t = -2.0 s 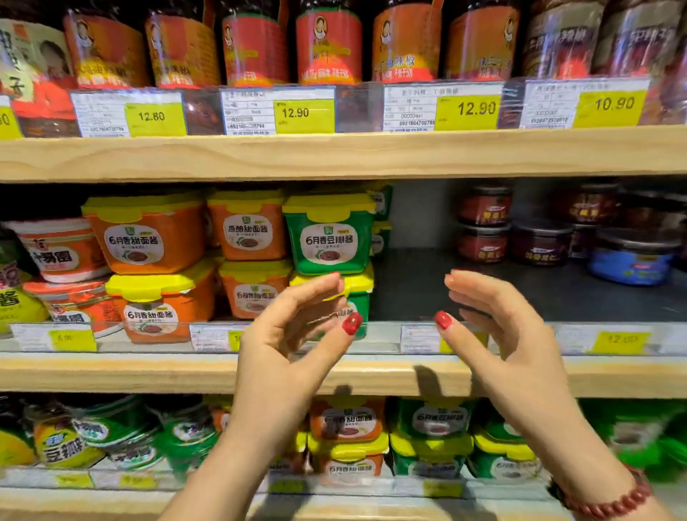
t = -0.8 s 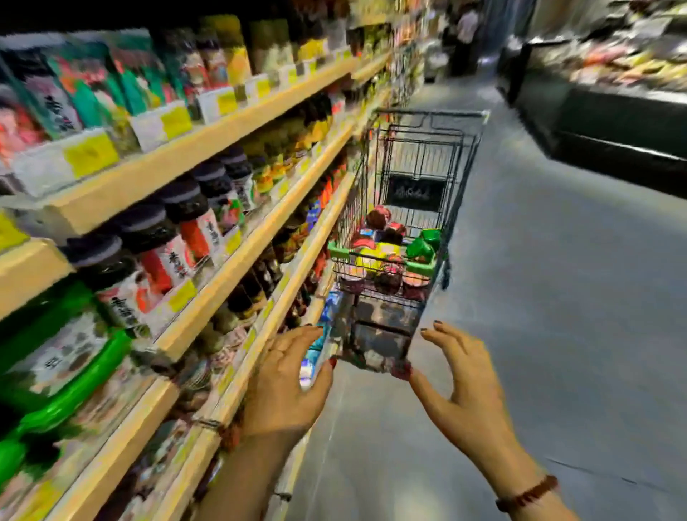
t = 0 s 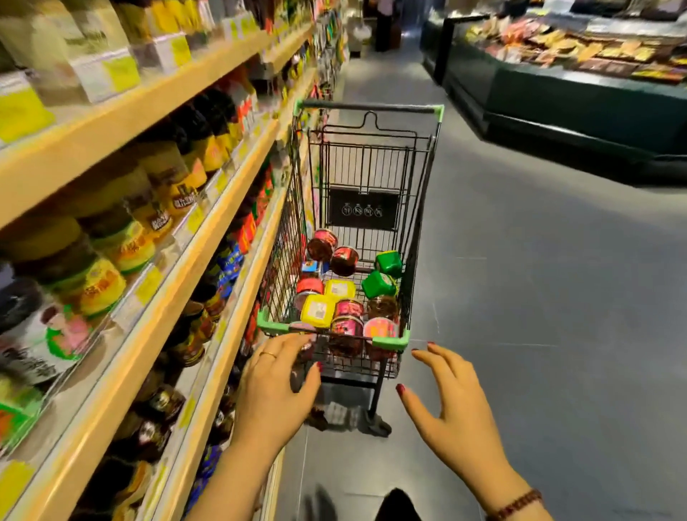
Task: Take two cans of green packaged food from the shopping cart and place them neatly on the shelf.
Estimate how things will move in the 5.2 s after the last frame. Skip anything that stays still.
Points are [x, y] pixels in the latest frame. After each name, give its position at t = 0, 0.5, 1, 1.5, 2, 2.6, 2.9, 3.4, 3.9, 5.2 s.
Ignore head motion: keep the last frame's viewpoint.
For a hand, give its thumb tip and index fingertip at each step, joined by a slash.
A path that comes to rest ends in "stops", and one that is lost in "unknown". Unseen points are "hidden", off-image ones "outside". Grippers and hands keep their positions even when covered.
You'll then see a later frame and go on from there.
green tub with yellow lid: [378, 285] [378, 285] [378, 285] [380, 284] [371, 295] [370, 291] [359, 271] [344, 279] [338, 274] [324, 270]
green tub with yellow lid: [389, 263] [389, 263] [389, 263] [389, 263] [389, 263] [389, 263] [389, 263] [389, 261] [384, 275] [369, 282]
left hand: [314, 365]/[311, 337] [334, 271]/[326, 256] [332, 238]/[328, 239] [349, 271]/[344, 266] [353, 270]/[350, 265] [346, 274]/[346, 269] [349, 250]/[347, 259] [341, 252]/[341, 265] [340, 242]/[337, 261] [324, 239]/[324, 253]
right hand: [399, 384]/[409, 347] [394, 281]/[398, 262] [374, 264]/[381, 261] [385, 273]/[395, 276] [368, 279]/[380, 280] [364, 273]/[375, 272] [357, 255]/[362, 253] [378, 249]/[383, 248] [374, 261]/[390, 262] [361, 266]/[373, 261]

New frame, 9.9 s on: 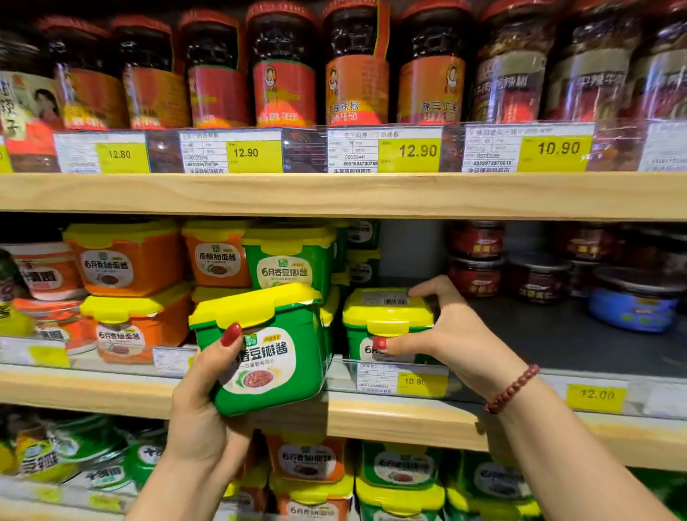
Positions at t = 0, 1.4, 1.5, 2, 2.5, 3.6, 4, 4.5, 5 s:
green tub with yellow lid: [261, 349] [392, 270] [393, 271] [388, 269] [388, 269] [399, 256] stops
green tub with yellow lid: [388, 328] [392, 342] [392, 342] [392, 342] [388, 338] [398, 323] stops
left hand: [249, 367]/[254, 347] [383, 259]/[369, 296] [376, 267]/[361, 304] [355, 299]/[343, 280] [372, 334]/[349, 271] [380, 314]/[372, 272] [381, 315]/[373, 284] [414, 325]/[408, 295] outside
right hand: [377, 348]/[402, 295] [397, 318]/[405, 262] [400, 315]/[405, 265] [400, 310]/[399, 284] [397, 340]/[436, 251] [411, 317]/[411, 247] [408, 320]/[411, 250] [467, 348]/[476, 303] outside

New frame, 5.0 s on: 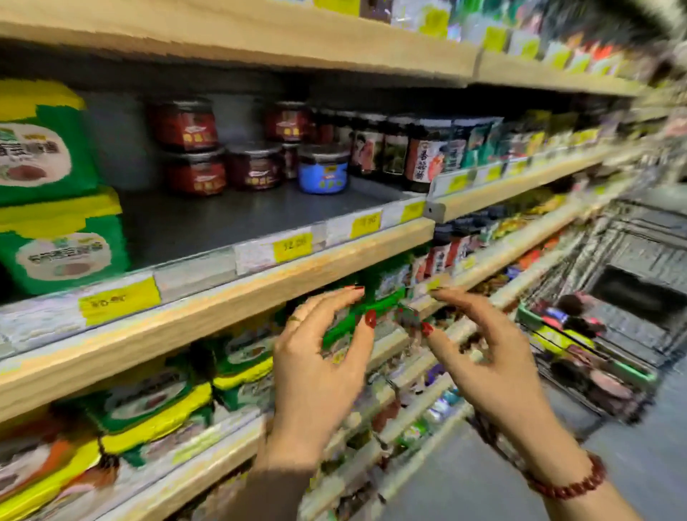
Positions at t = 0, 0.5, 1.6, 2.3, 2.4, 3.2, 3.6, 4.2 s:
left hand: [365, 316]/[367, 292] [648, 416]/[632, 398] [641, 338]/[637, 330] [621, 301]/[608, 304] [615, 295]/[603, 304] [570, 316]/[562, 314] [564, 321]/[558, 320] [566, 324]/[562, 321]
right hand: [422, 328]/[426, 295] outside outside [658, 315]/[654, 306] [647, 312]/[645, 305] [585, 332]/[593, 338] [576, 337]/[577, 343] [577, 339]/[577, 342]

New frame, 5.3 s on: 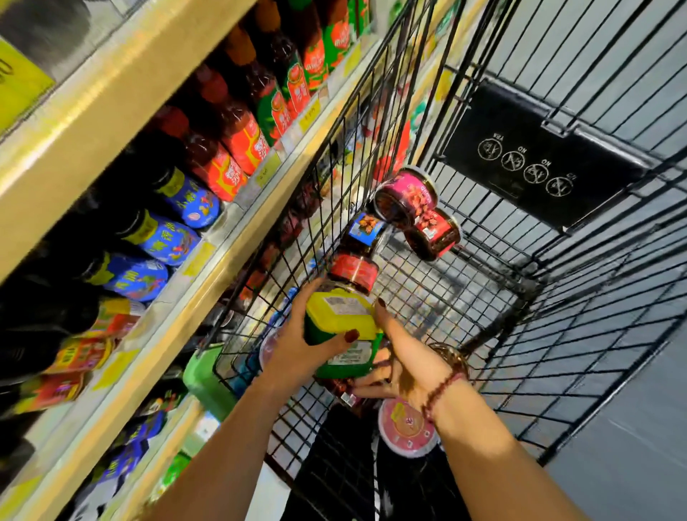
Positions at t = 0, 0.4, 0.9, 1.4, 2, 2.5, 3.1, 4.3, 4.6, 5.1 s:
green tub with yellow lid: [343, 332] [305, 351] [296, 356] [290, 352] [291, 354] [292, 352] [290, 349] [289, 311] [302, 305] [307, 489]
green tub with yellow lid: [338, 321] [338, 321] [337, 319] [339, 321] [333, 328] [331, 325] [328, 316] [426, 305] [468, 277] [533, 332]
left hand: [356, 335]/[328, 280] [303, 329]/[291, 310] [289, 329]/[296, 325] [278, 325]/[284, 325] [280, 329]/[286, 326] [277, 328]/[283, 328] [276, 325]/[281, 323] [249, 287]/[289, 258] [254, 255]/[310, 236] [193, 495]/outside
right hand: [367, 306]/[353, 339] [360, 321]/[351, 327] [337, 313]/[350, 312] [341, 308]/[358, 300] [337, 317]/[359, 310] [331, 323]/[347, 316] [321, 321]/[339, 309] [468, 265]/[422, 265] [546, 254]/[488, 228] outside

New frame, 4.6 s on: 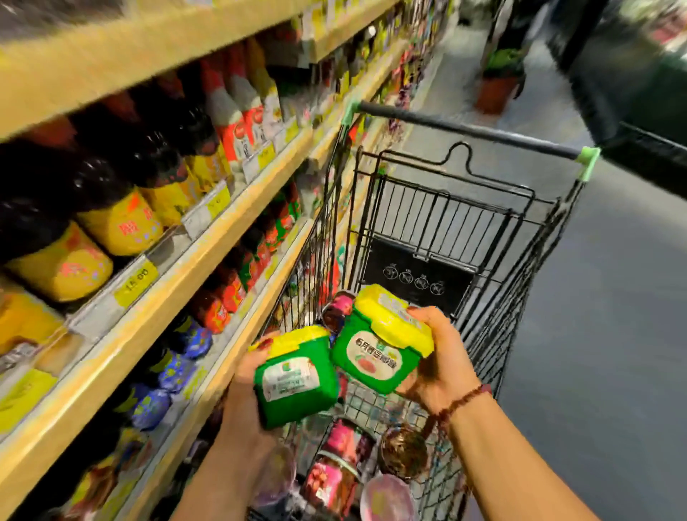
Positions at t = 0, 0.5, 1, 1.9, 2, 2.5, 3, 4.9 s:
green tub with yellow lid: [294, 376] [331, 445] outside hidden hidden hidden hidden hidden
green tub with yellow lid: [381, 339] [414, 353] outside hidden hidden hidden hidden hidden
left hand: [272, 342]/[295, 332] [283, 415]/[327, 414] unknown
right hand: [400, 315]/[379, 310] [426, 302]/[426, 302] unknown

